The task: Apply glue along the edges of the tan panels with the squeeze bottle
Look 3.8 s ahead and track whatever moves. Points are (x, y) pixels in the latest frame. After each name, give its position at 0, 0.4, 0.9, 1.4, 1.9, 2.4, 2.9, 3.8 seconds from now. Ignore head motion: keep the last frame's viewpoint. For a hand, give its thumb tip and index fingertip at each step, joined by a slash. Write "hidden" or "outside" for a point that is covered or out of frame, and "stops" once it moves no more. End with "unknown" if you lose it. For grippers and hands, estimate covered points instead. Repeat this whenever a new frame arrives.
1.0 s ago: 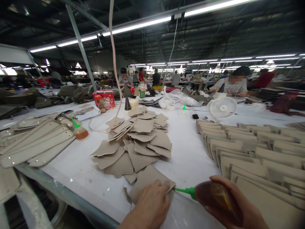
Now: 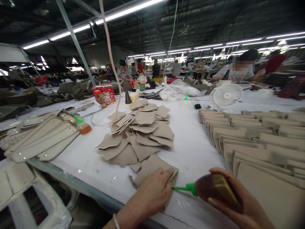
amber glue squeeze bottle with green nozzle: (214, 191) (217, 201) (219, 204) (218, 212) (218, 209) (224, 186) (225, 194) (224, 187)
right hand: (210, 196)/(211, 175) (210, 206)/(211, 182) (212, 212)/(215, 185) (213, 219)/(214, 190) (209, 218)/(212, 188) (215, 191)/(223, 175) stops

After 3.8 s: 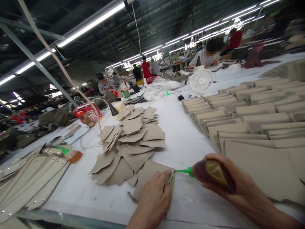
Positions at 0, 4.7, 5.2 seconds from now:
tan panel: (153, 178) (172, 106) (172, 106)
tan panel: hidden (175, 185) (170, 178)
left hand: (166, 183)/(173, 173) (180, 214)/(176, 197) (190, 207)/(189, 187)

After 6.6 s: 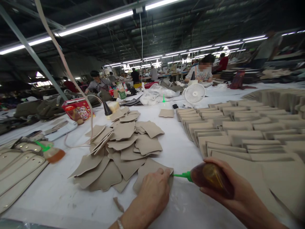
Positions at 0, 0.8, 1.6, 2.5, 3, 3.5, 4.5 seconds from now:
amber glue squeeze bottle with green nozzle: (210, 178) (210, 175) (211, 181) (212, 197) (212, 193) (210, 202) (210, 177)
right hand: (203, 184)/(206, 164) (205, 178)/(207, 162) (205, 186)/(206, 168) (206, 206)/(207, 181) (207, 199)/(209, 177) (206, 206)/(205, 181) (204, 181)/(208, 164)

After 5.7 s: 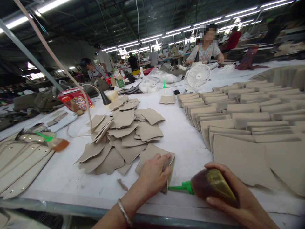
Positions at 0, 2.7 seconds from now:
tan panel: (154, 162) (170, 96)
left hand: (167, 166)/(172, 155) (169, 100)/(169, 103)

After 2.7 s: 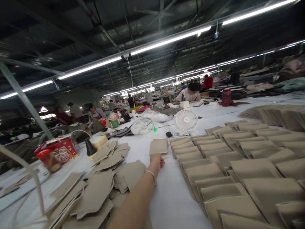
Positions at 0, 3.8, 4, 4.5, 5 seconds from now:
left hand: (160, 149)/(159, 151) outside outside outside outside

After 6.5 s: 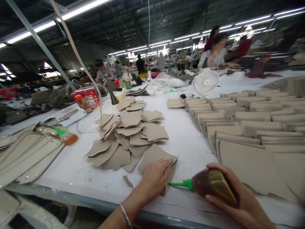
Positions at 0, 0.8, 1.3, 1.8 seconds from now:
amber glue squeeze bottle with green nozzle: (213, 186) (213, 184) (216, 173) (218, 174)
right hand: (206, 192)/(207, 170) (208, 182)/(211, 163) (210, 178)/(214, 161) (210, 177)/(216, 161)

